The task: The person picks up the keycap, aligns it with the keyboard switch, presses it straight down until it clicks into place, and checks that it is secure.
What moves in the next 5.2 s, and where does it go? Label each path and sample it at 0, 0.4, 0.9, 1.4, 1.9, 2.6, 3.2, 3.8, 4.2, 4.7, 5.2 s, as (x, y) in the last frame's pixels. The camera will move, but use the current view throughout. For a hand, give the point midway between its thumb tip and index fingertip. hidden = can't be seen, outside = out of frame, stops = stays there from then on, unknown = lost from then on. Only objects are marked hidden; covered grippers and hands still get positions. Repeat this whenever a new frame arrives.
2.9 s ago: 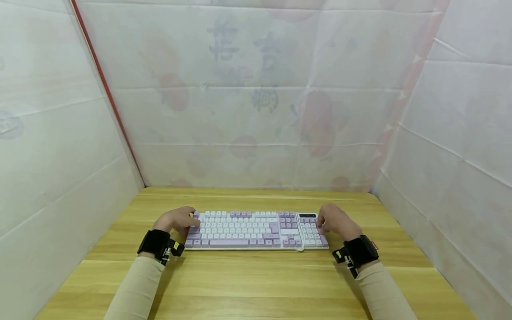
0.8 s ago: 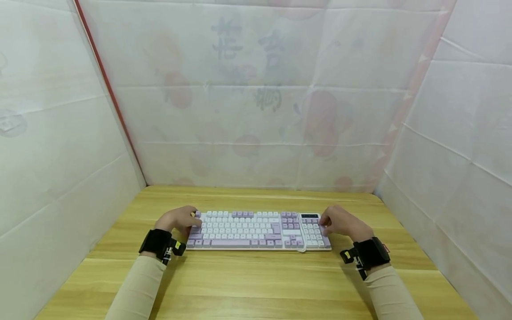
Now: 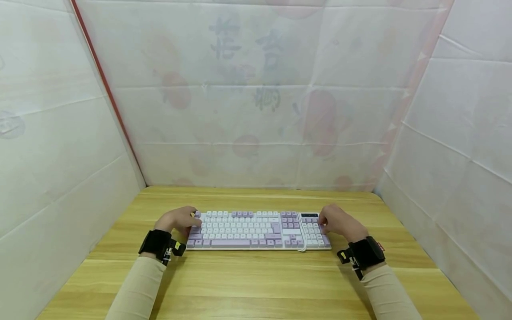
right hand: (327, 233) (327, 233) (328, 233) (328, 233) (329, 233) (329, 232) (327, 227) (330, 220) stops

